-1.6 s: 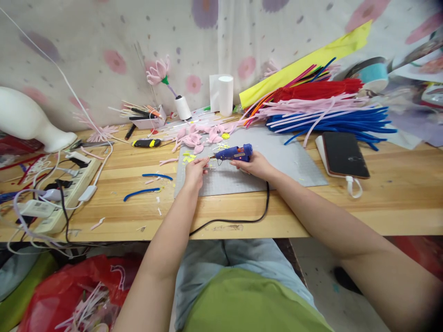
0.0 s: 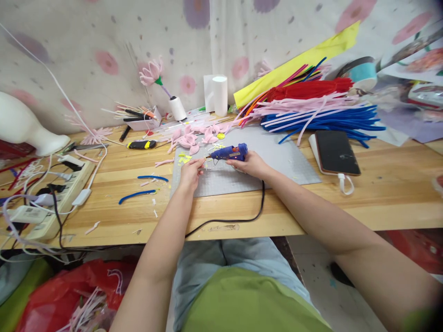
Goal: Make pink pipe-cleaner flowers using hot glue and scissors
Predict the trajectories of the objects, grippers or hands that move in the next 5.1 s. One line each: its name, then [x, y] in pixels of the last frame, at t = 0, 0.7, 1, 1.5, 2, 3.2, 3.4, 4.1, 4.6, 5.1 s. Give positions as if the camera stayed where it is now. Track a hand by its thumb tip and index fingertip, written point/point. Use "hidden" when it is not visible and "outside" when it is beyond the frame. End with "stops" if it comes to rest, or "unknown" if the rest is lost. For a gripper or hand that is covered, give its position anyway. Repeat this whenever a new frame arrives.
blue hot glue gun: [231, 152] [232, 152] [232, 151] [265, 129] [255, 133] stops
thin white stamen stem: [204, 160] [205, 160] [206, 158] [195, 154] [193, 153] [193, 152] [192, 151] [197, 153] [186, 147] hidden
left hand: [207, 159]/[205, 160] [208, 159]/[205, 160] [210, 159]/[206, 161] [198, 153]/[195, 154] [197, 152]/[193, 154] [195, 150]/[194, 152] [195, 148]/[192, 151] [197, 151]/[197, 152] [189, 145]/[190, 147] [207, 159]/[203, 150]
right hand: [225, 162]/[231, 164] [225, 163]/[230, 164] [225, 161]/[229, 161] [253, 132]/[254, 141] [248, 141]/[253, 139] [248, 145]/[255, 138] stops

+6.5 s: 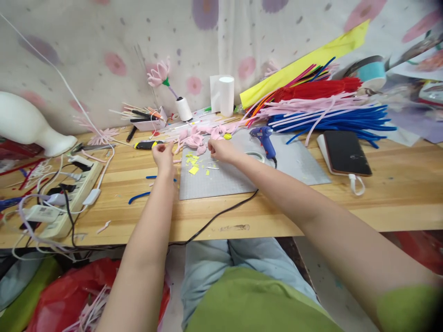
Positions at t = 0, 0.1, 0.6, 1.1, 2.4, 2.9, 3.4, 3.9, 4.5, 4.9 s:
thin white stamen stem: [170, 145] [160, 145] [166, 149] [168, 153] [163, 148] [181, 155] hidden hidden hidden hidden
left hand: [172, 140]/[164, 146] [163, 142]/[154, 145] [177, 156]/[170, 152] [176, 156]/[170, 153] [164, 148]/[164, 150] [180, 153]/[185, 161] [204, 165]/[202, 159] [209, 169]/[209, 166] [210, 171]/[210, 171] [210, 171]/[210, 171]
right hand: [215, 155]/[210, 152] [215, 154]/[210, 152] [219, 151]/[215, 148] [218, 148]/[218, 146] [218, 149]/[215, 146] [216, 169]/[212, 163] [216, 164]/[214, 158] [218, 164]/[214, 159] [220, 168]/[212, 162] [226, 161]/[221, 154]

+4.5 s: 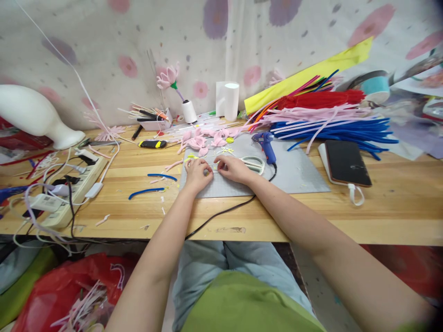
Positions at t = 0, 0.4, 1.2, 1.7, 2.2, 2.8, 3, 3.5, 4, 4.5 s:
blue hot glue gun: [265, 143] [265, 143] [265, 143] [265, 143] [265, 143] [265, 143] [265, 141] [269, 130] [230, 158] [228, 161]
thin white stamen stem: hidden hidden [204, 163] [181, 158] [189, 162] [208, 164] stops
left hand: [211, 173]/[211, 172] [210, 172]/[210, 173] [205, 163]/[205, 165] [183, 157]/[184, 158] [191, 158]/[191, 159] [209, 163]/[210, 163] stops
right hand: [221, 170]/[213, 164] [226, 163]/[223, 156] [215, 163]/[214, 156] [201, 164]/[198, 158] [212, 163]/[211, 154] [247, 164]/[254, 165] [261, 156]/[272, 156] [255, 140]/[256, 140] [226, 167]/[229, 166] [224, 169]/[227, 166]

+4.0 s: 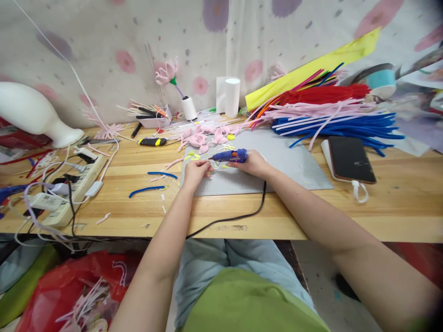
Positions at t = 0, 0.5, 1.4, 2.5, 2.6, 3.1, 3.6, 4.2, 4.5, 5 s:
blue hot glue gun: [232, 156] [230, 158] [230, 158] [269, 136] [268, 136] [267, 140] stops
right hand: [227, 165]/[230, 163] [225, 167]/[228, 164] [226, 166]/[229, 164] [259, 142]/[266, 142] [259, 142]/[267, 141] [256, 162]/[262, 159] [229, 165]/[223, 158] [225, 167]/[220, 159] [226, 165]/[220, 156] [219, 164]/[222, 152]

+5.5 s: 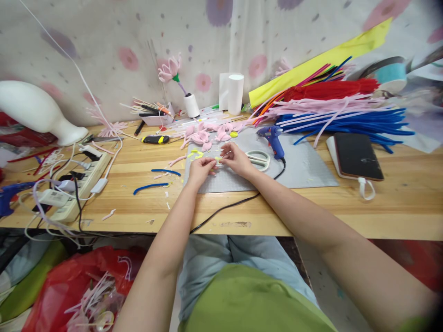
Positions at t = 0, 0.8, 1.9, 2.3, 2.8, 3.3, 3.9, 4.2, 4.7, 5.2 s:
thin white stamen stem: [216, 160] [216, 159] [200, 153] [211, 153] [214, 155] stops
left hand: [218, 161]/[216, 161] [218, 158]/[216, 159] [199, 149]/[198, 158] [214, 150]/[222, 158] [216, 154]/[218, 157] [212, 151]/[218, 156] [219, 158]/[219, 158] [219, 157]/[218, 158] [214, 151]/[216, 158] [218, 155]/[218, 157]
right hand: [220, 162]/[222, 150] [218, 162]/[221, 150] [228, 153]/[222, 146] [227, 152]/[220, 149] [226, 156]/[224, 143] [220, 154]/[226, 147] stops

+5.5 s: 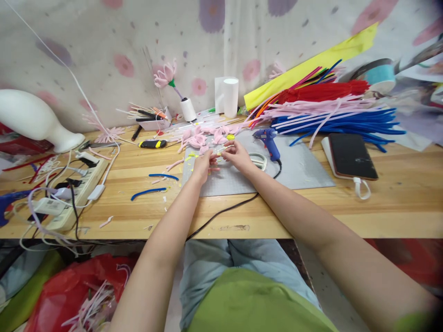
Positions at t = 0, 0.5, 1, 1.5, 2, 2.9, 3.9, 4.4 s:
left hand: [217, 148]/[219, 156] [225, 154]/[224, 158] [222, 156]/[220, 157] [224, 156]/[219, 159] [230, 163]/[222, 160] [224, 158]/[222, 158] [220, 155]/[211, 160] [218, 155]/[209, 161]
right hand: [220, 153]/[225, 147] [222, 157]/[226, 149] [223, 156]/[226, 150] [221, 157]/[224, 150] [220, 156]/[225, 149] [221, 158]/[226, 148] [218, 161]/[223, 151] [216, 162]/[222, 151]

